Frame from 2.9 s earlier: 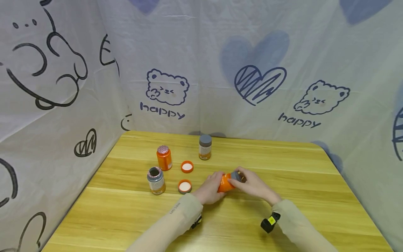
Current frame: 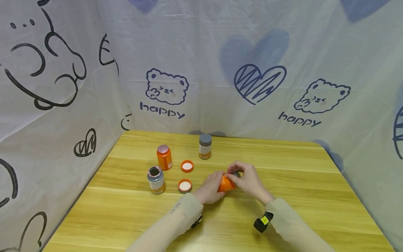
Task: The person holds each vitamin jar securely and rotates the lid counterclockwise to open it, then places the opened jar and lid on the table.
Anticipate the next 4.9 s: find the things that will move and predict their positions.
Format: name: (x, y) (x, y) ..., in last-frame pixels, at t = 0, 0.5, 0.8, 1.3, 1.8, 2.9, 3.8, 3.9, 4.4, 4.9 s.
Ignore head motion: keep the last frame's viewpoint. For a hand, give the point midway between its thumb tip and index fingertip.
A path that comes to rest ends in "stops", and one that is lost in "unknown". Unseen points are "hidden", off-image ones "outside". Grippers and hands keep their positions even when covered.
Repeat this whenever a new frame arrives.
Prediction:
orange vitamin jar: hidden (226, 183) (226, 183) (226, 183) (225, 182) (225, 182) (225, 182) (225, 182) (224, 180) (224, 175)
gray lid with orange inner rim: (236, 176) (236, 175) (236, 175) (237, 176) (237, 176) (236, 177) (237, 176) (237, 176) (239, 175) (242, 170)
right hand: (224, 171) (224, 170) (225, 170) (227, 172) (228, 175) (229, 177) (229, 176) (229, 176) (230, 174) (234, 168)

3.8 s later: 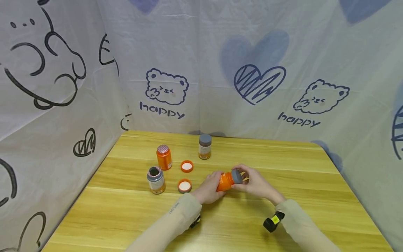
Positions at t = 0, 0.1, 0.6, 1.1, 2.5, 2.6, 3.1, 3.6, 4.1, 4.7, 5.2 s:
orange vitamin jar: (225, 182) (225, 182) (224, 180) (224, 175) (220, 159) (220, 158) (221, 156) (222, 157) (224, 160) stops
gray lid with orange inner rim: (237, 176) (237, 176) (238, 175) (241, 170) (245, 164) (245, 164) (245, 164) (245, 166) stops
left hand: (223, 180) (223, 180) (222, 178) (221, 174) (220, 157) (220, 157) (221, 155) (223, 156) (224, 158) stops
right hand: (228, 176) (228, 176) (230, 174) (233, 168) (238, 160) (238, 160) (239, 160) (239, 161) (239, 165) stops

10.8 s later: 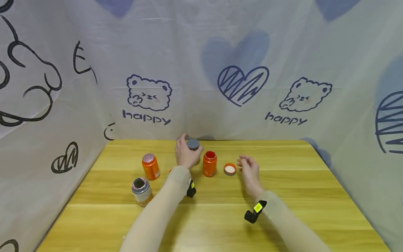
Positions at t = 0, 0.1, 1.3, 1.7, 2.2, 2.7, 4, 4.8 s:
gray vitamin jar with white label: (194, 153) (193, 154) (194, 154) (192, 154) (189, 145) (196, 145) (221, 187) (222, 190)
gray jar lid: (193, 144) (193, 144) (192, 145) (191, 145) (187, 135) (199, 132) (230, 181) (232, 180)
left hand: (194, 139) (193, 141) (195, 151) (193, 151) (191, 143) (200, 141) (219, 186) (218, 188)
right hand: (237, 156) (236, 157) (233, 161) (233, 160) (229, 161) (231, 162) (228, 170) (221, 176)

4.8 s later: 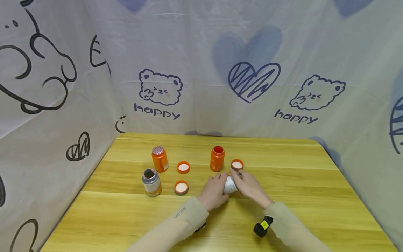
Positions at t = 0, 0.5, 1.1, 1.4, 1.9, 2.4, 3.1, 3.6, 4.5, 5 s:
left hand: (225, 184) (227, 183) (228, 185) (227, 186) (229, 188) (230, 192) (234, 193) (233, 191) (229, 186) (228, 186)
right hand: (229, 171) (232, 171) (232, 172) (232, 173) (232, 175) (232, 178) (232, 179) (231, 179) (229, 176) (231, 176)

